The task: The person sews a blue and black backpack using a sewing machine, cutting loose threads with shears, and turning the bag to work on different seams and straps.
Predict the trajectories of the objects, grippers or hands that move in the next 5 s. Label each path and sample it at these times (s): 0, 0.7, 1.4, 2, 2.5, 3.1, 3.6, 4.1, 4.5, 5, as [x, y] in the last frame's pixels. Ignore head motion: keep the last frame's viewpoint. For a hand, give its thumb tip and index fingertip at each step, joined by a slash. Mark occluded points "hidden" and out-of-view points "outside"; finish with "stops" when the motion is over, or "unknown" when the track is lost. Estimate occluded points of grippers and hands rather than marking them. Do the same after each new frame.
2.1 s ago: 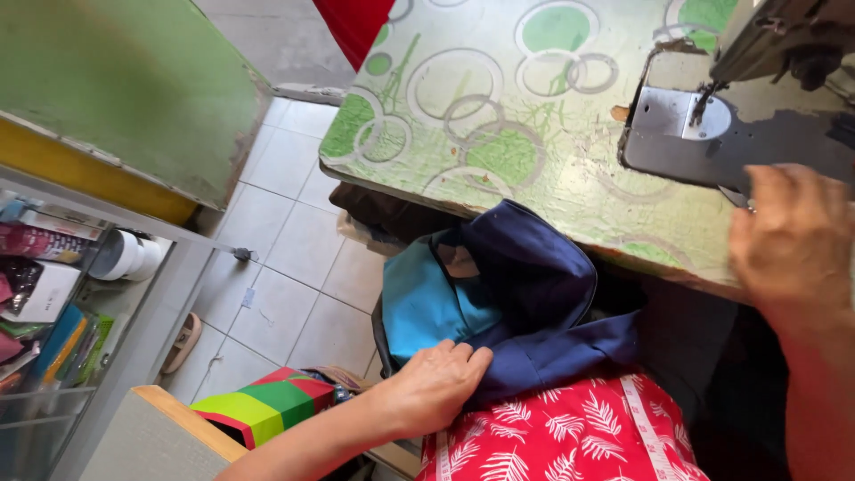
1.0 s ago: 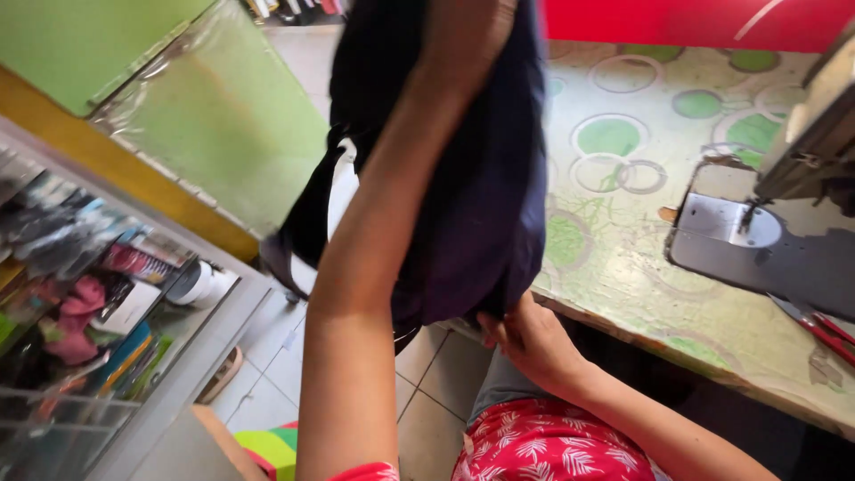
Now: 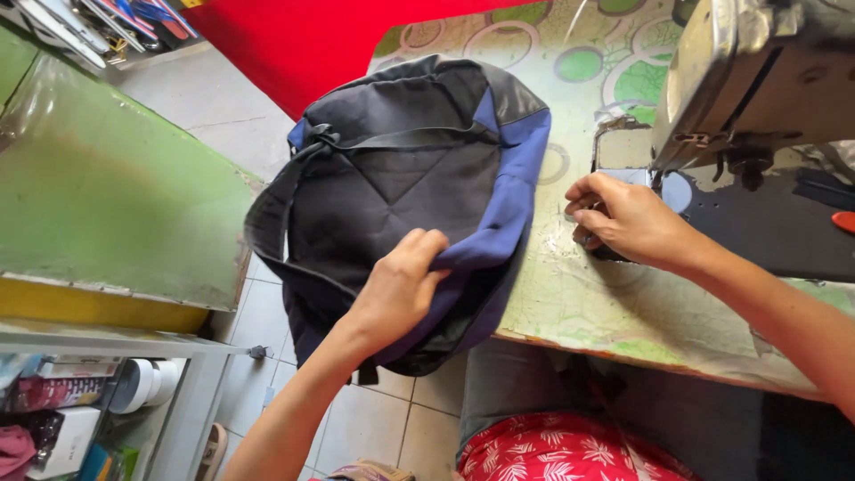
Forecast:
blue and black backpack: [401, 207] [398, 204] [401, 206] [393, 218] [397, 213] [395, 210] [400, 209] [397, 211] [385, 214] [379, 216]
red thread snips: [760, 294] [760, 294] [760, 294] [760, 294] [760, 294] [760, 294] [760, 294] [734, 274] [561, 254] [497, 249]
left hand: [450, 275]/[450, 255] [433, 327]/[416, 310] [480, 257]/[479, 266] [508, 394]/[510, 382] [495, 234]/[483, 228] [468, 234]/[465, 239] [483, 253]/[480, 236] [466, 248]/[470, 254] stops
right hand: [574, 218]/[568, 208] [507, 188]/[513, 208] [511, 209]/[513, 212] [515, 211]/[516, 213] [513, 223]/[506, 209] [522, 223]/[534, 222] [739, 261]/[733, 255] [745, 288]/[741, 282] [555, 276]/[560, 251] [500, 260]/[520, 256]

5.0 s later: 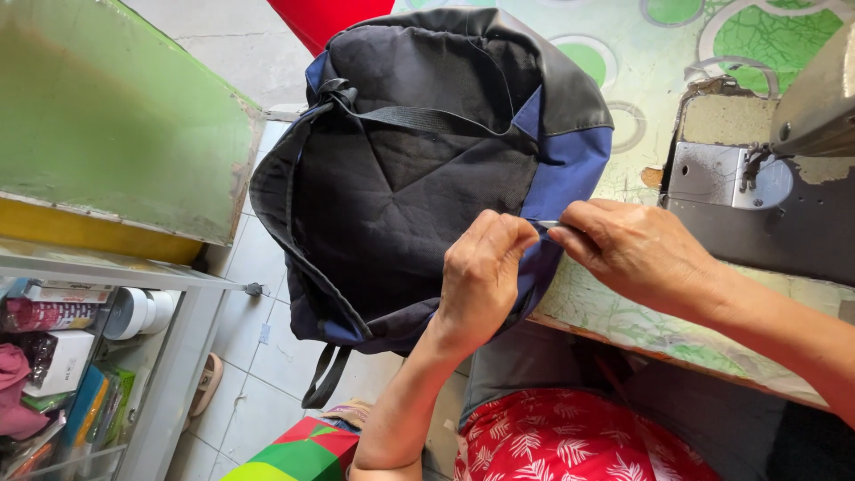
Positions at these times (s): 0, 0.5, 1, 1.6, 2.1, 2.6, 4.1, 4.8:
blue and black backpack: [427, 176] [427, 173] [428, 174] [432, 173] [431, 172] [428, 173] [492, 122] [462, 149]
red thread snips: [554, 226] [594, 189] [603, 194] [596, 191] [551, 213] [586, 169] [659, 41] [604, 87]
left hand: [526, 233]/[528, 239] [523, 230]/[532, 222] [540, 212]/[531, 212] [527, 203]/[521, 213] [523, 207]/[521, 213] [599, 403]/[612, 403] [425, 339]/[419, 328] [421, 274]/[404, 257]
right hand: [555, 239]/[577, 236] [558, 202]/[591, 181] [567, 212]/[594, 182] [576, 210]/[596, 191] [543, 222]/[583, 225] [569, 207]/[565, 170] [644, 51]/[638, 44] [579, 103]/[592, 91]

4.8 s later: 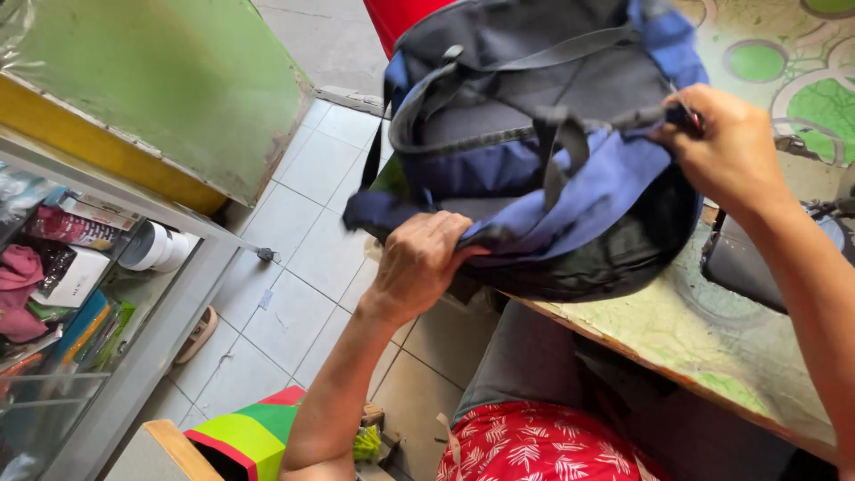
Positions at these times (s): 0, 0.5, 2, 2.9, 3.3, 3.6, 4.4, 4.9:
blue and black backpack: [541, 147] [529, 135] [515, 109] [575, 115] [575, 120] [574, 118] [565, 106] [538, 120]
red thread snips: [687, 119] [728, 242] [772, 282] stops
left hand: [486, 248]/[469, 231] [512, 131]/[471, 160] [482, 174]/[459, 115] [582, 183]/[571, 178] [582, 175]/[564, 183] [583, 173]/[561, 181] [572, 150]/[554, 144] [522, 160]/[494, 155]
right hand: [653, 132]/[668, 123] [715, 264]/[743, 239] [521, 195]/[508, 177] [632, 207]/[612, 198] [629, 205]/[622, 187] [640, 193]/[642, 190] [624, 184]/[633, 184] [721, 140]/[726, 145]

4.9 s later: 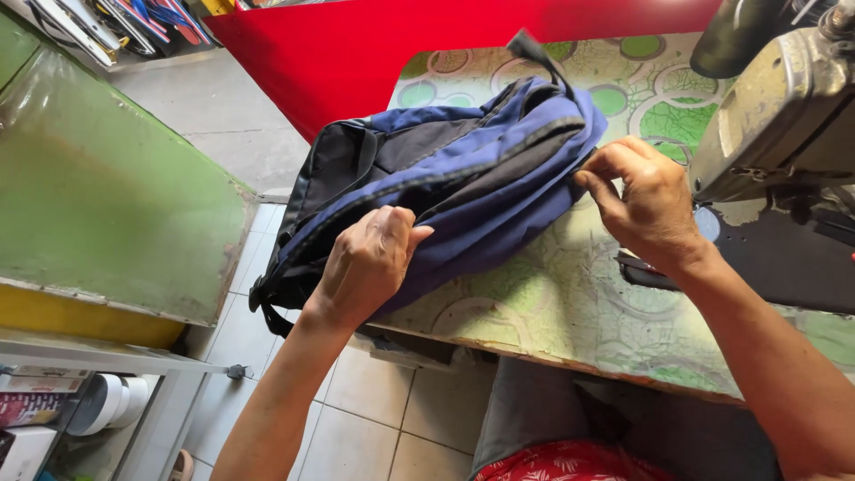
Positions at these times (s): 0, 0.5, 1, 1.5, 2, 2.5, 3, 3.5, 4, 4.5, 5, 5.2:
blue and black backpack: [434, 194] [402, 175] [297, 200] [39, 385] [547, 390] [596, 435] [596, 453] [596, 419] [613, 395] [618, 409] [637, 398] [622, 395]
left hand: [428, 230]/[406, 231] [426, 206]/[390, 179] [199, 205]/[172, 189] outside [350, 280]/[319, 262] [563, 268]/[567, 248] [541, 304]/[542, 290] [546, 280]/[560, 259] [652, 402]/[639, 370] [636, 331]/[614, 329] [694, 382]/[659, 338] [644, 364]/[622, 351]
right hand: [581, 174]/[585, 177] [443, 177]/[447, 178] [402, 64]/[398, 64] [323, 119]/[336, 125] [600, 174]/[603, 176] [598, 247]/[593, 245] [668, 307]/[674, 305] [693, 351]/[701, 349] [646, 346]/[661, 351] [650, 350]/[662, 358] [667, 338]/[680, 349] [656, 350]/[670, 360]

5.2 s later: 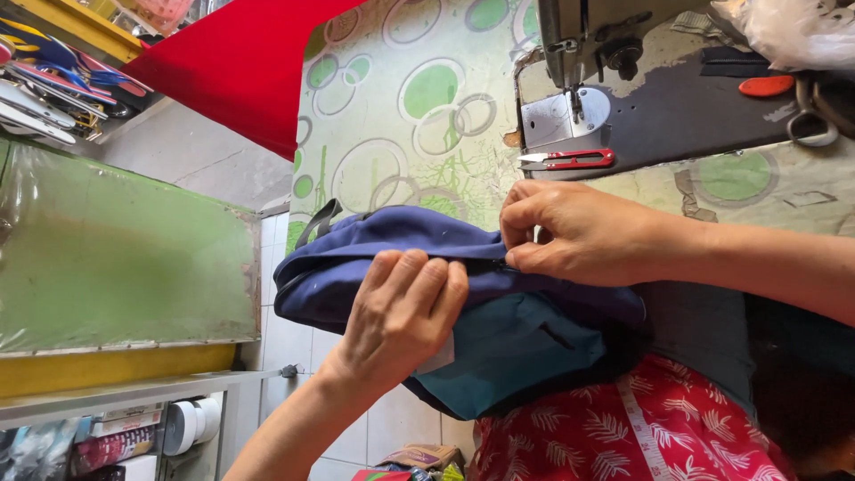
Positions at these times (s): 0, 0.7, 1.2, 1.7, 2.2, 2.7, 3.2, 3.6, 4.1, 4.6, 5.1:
blue and black backpack: [474, 307] [461, 312] [458, 316] [459, 294] [450, 295] [445, 300] [453, 295] [464, 307] [492, 319] [502, 321] [323, 385]
left hand: [466, 279]/[458, 271] [436, 284]/[432, 300] [488, 251]/[491, 272] [498, 217]/[493, 218] [499, 244]/[497, 237] [499, 234]/[490, 249] [448, 278]/[454, 265] [393, 305]/[369, 268] [408, 329]/[399, 301] [398, 336]/[386, 304] [153, 406]/[157, 418]
right hand: [511, 259]/[526, 264] [555, 272]/[567, 269] [547, 270]/[553, 279] [542, 275]/[531, 247] [552, 272]/[523, 272] [525, 282]/[521, 252] [532, 295]/[526, 255] [591, 295]/[580, 276] [648, 292]/[657, 289] [662, 293]/[642, 263] [491, 316]/[470, 278]

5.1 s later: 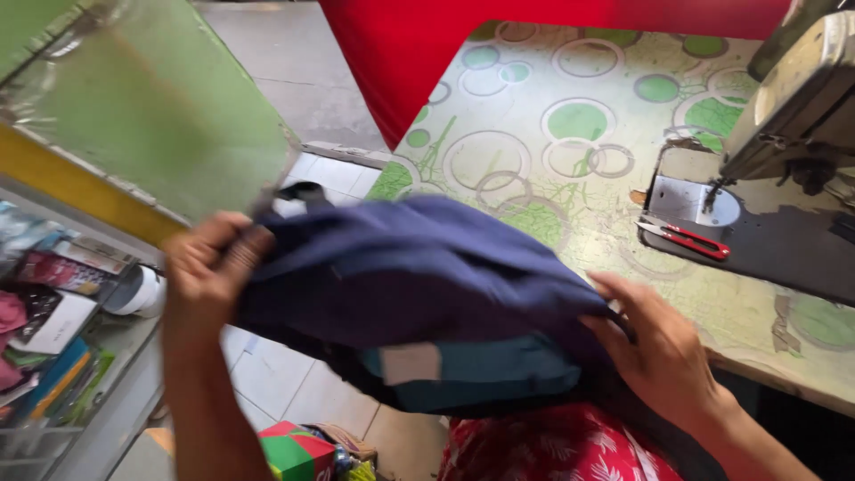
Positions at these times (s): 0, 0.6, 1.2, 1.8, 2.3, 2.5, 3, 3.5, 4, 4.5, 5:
blue and black backpack: [421, 301] [346, 61] [533, 154] [523, 146] [534, 156] [534, 155] [502, 184] [503, 187] [502, 185] [501, 184] [508, 176]
left hand: [268, 234]/[264, 246] outside [564, 203]/[565, 163] [515, 179]/[519, 153] [534, 288]/[570, 255] [570, 187]/[578, 187] [597, 130]/[629, 112] [595, 126]/[618, 101] [594, 119]/[612, 112] [594, 116]/[608, 113] [600, 165]/[646, 155]
right hand: [590, 322]/[595, 280] [578, 280]/[569, 242] [605, 253]/[596, 235] [622, 223]/[615, 203] [661, 231]/[650, 214] [670, 188]/[665, 156] [638, 152]/[641, 132] [619, 133]/[618, 131] [630, 132]/[631, 127] [654, 149]/[653, 158] [657, 203]/[652, 201]

